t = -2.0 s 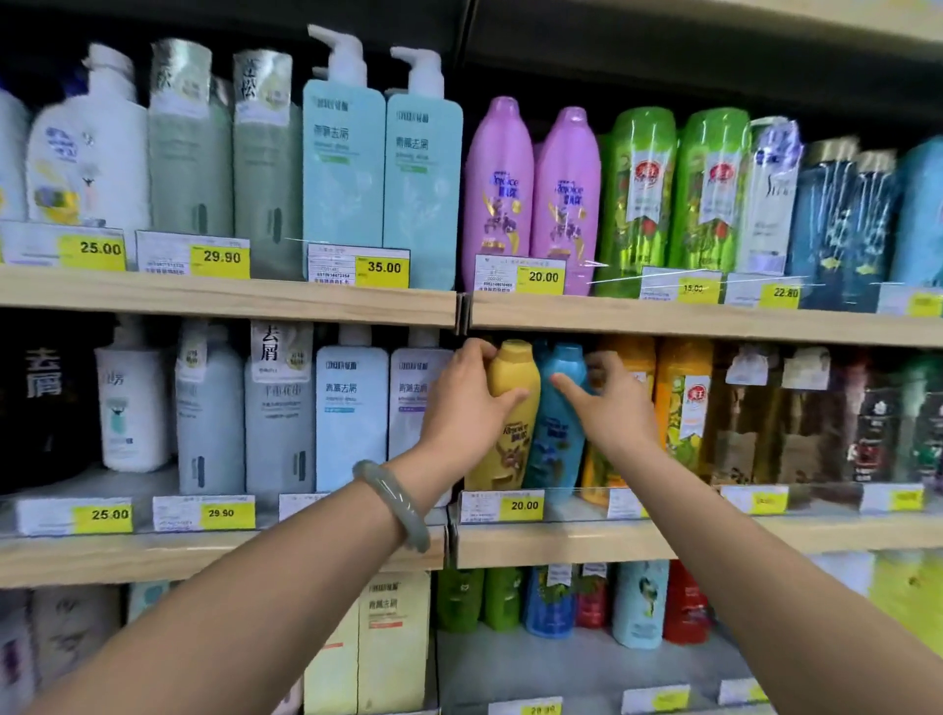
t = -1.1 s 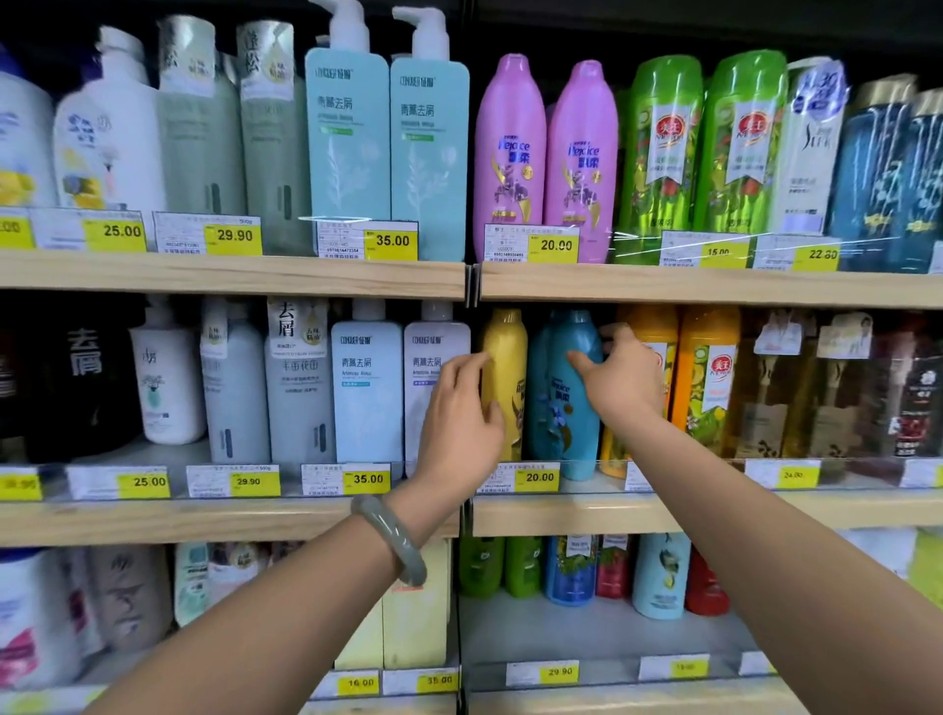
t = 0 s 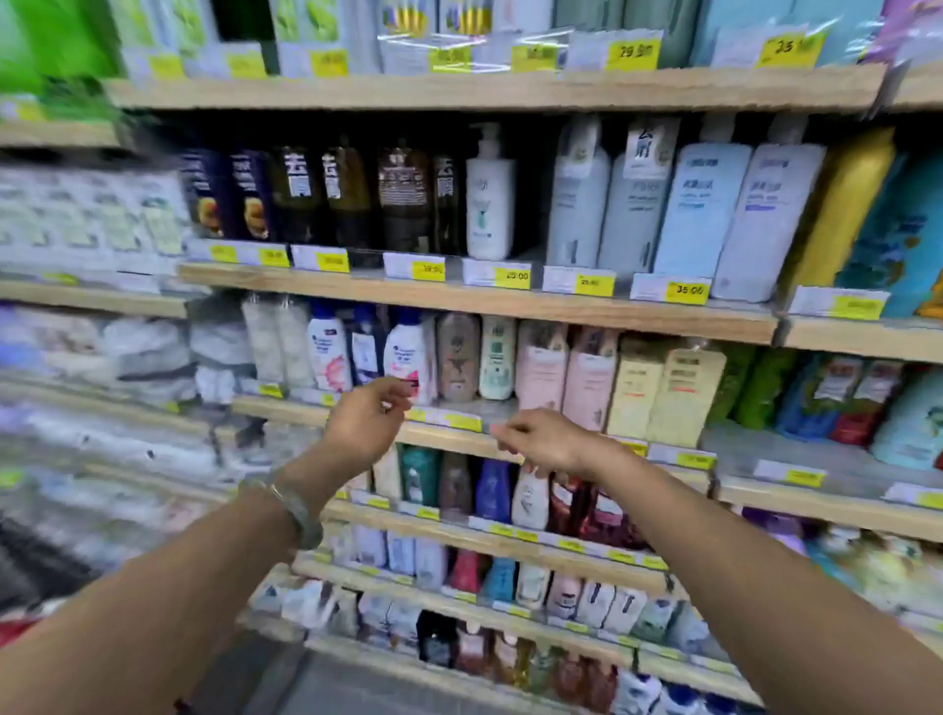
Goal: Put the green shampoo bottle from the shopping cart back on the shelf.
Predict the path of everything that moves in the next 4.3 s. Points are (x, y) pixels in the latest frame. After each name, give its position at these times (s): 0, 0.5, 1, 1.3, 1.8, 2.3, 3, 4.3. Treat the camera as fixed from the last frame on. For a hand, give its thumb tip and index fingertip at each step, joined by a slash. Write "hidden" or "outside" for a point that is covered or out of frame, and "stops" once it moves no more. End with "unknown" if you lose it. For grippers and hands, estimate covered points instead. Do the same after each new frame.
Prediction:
green Rejoice shampoo bottle: hidden hidden (41, 676) (41, 676) (41, 676) (37, 676) (8, 685) (43, 669)
left hand: (384, 417)/(400, 409) outside/(10, 601) outside outside outside outside outside outside
right hand: (478, 432)/(494, 454) (163, 556)/(197, 553) (24, 563)/(48, 563) (5, 609)/(28, 604) (24, 668)/(38, 674) (22, 704)/(77, 666) outside (29, 685)/(68, 674)

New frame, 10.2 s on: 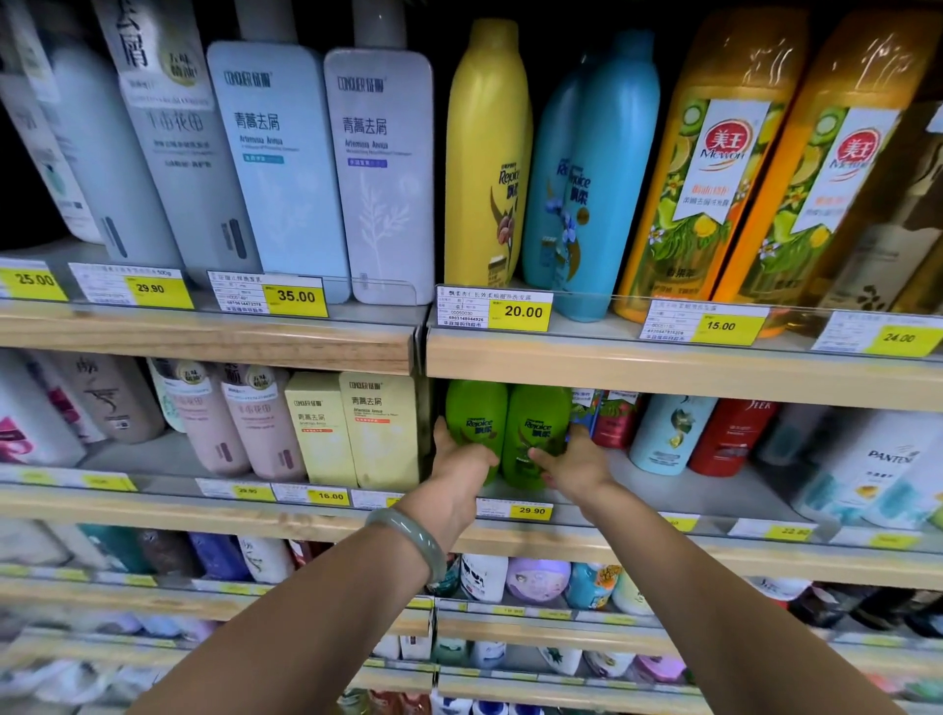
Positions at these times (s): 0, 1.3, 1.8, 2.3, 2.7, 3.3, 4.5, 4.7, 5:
green Rejoice shampoo bottle: (536, 433) (536, 405) stops
green Rejoice shampoo bottle: (476, 422) (477, 399) stops
left hand: (494, 464)/(448, 415) (291, 560)/(307, 557) outside outside outside outside outside outside outside
right hand: (525, 451)/(552, 438) (437, 540)/(435, 544) outside outside outside outside outside outside outside

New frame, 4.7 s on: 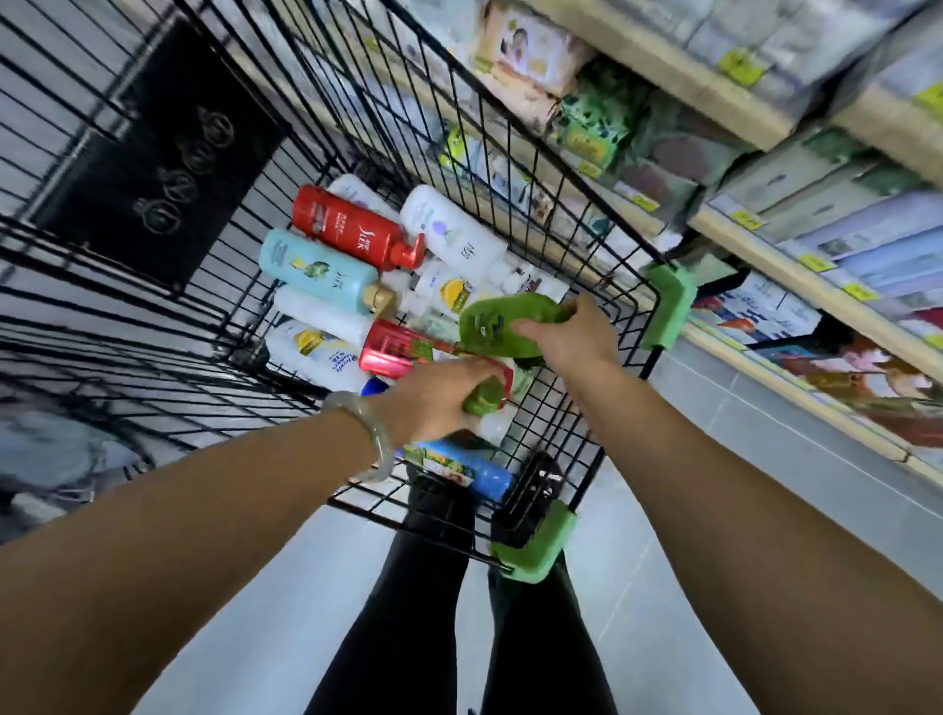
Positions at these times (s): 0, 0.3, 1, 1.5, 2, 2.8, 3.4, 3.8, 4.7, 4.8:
green Rejoice shampoo bottle: (474, 389) (425, 359) outside hidden hidden hidden hidden hidden hidden hidden
green Rejoice shampoo bottle: (511, 326) (586, 333) outside hidden hidden hidden hidden hidden hidden hidden
left hand: (481, 425)/(504, 372) (453, 323)/(437, 262) outside unknown
right hand: (514, 315)/(556, 306) (613, 308)/(645, 306) outside unknown

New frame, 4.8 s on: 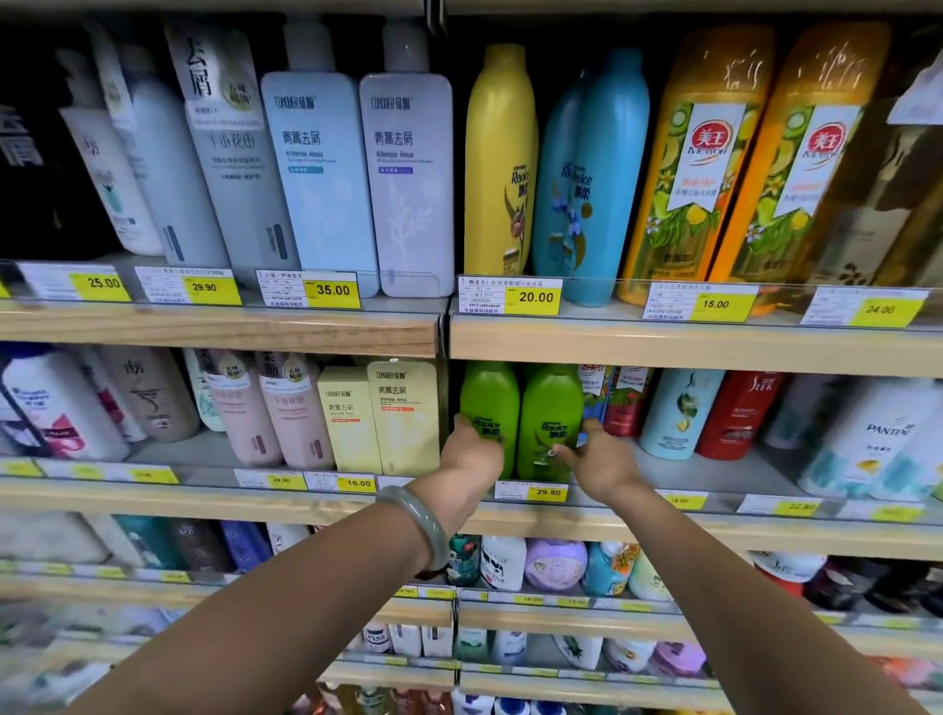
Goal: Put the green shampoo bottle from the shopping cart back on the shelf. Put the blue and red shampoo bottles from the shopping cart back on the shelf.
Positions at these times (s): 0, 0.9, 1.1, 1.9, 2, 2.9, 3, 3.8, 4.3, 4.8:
left hand: (490, 449)/(468, 419) (421, 514)/(429, 490) (273, 582)/(278, 573) outside outside outside outside outside outside outside
right hand: (554, 444)/(578, 436) (542, 504)/(541, 516) (432, 595)/(451, 614) outside outside outside outside outside outside outside

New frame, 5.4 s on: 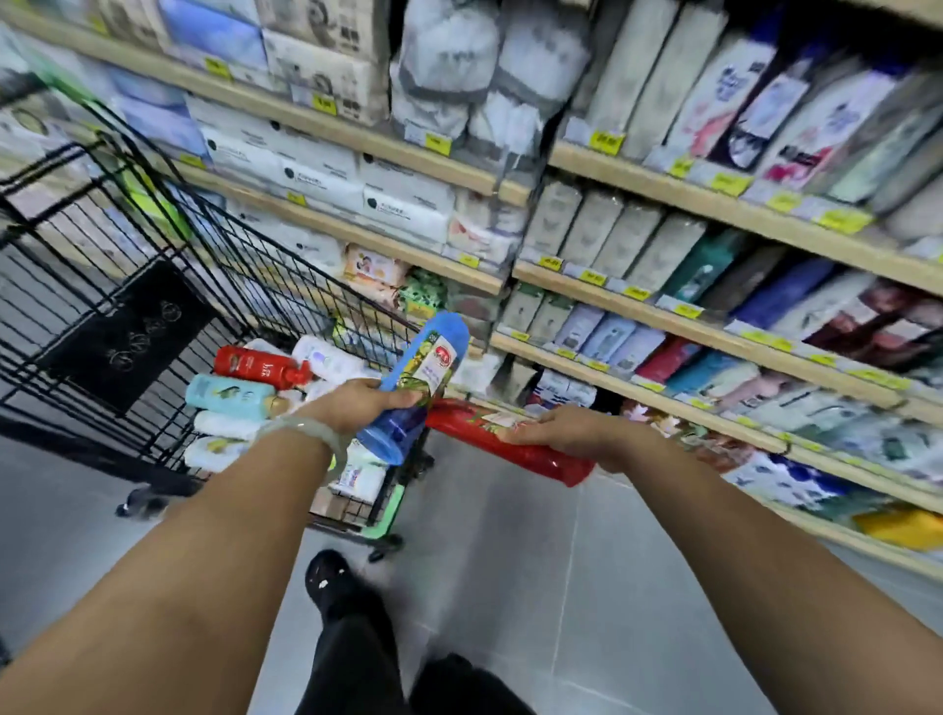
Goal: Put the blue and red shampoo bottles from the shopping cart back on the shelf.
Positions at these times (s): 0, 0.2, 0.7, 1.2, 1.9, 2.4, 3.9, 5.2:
blue shampoo bottle with white fruit label: (414, 386) (492, 381) (689, 330) (843, 287) outside outside outside outside
red shampoo bottle with white fruit label: (504, 439) (605, 456) (751, 431) (933, 380) outside outside outside outside
left hand: (426, 400)/(407, 409) (502, 391)/(490, 407) (691, 326)/(686, 360) (866, 278)/(849, 316) outside outside outside outside
right hand: (496, 437)/(520, 447) (602, 461)/(622, 463) (788, 444)/(768, 412) outside outside outside outside outside

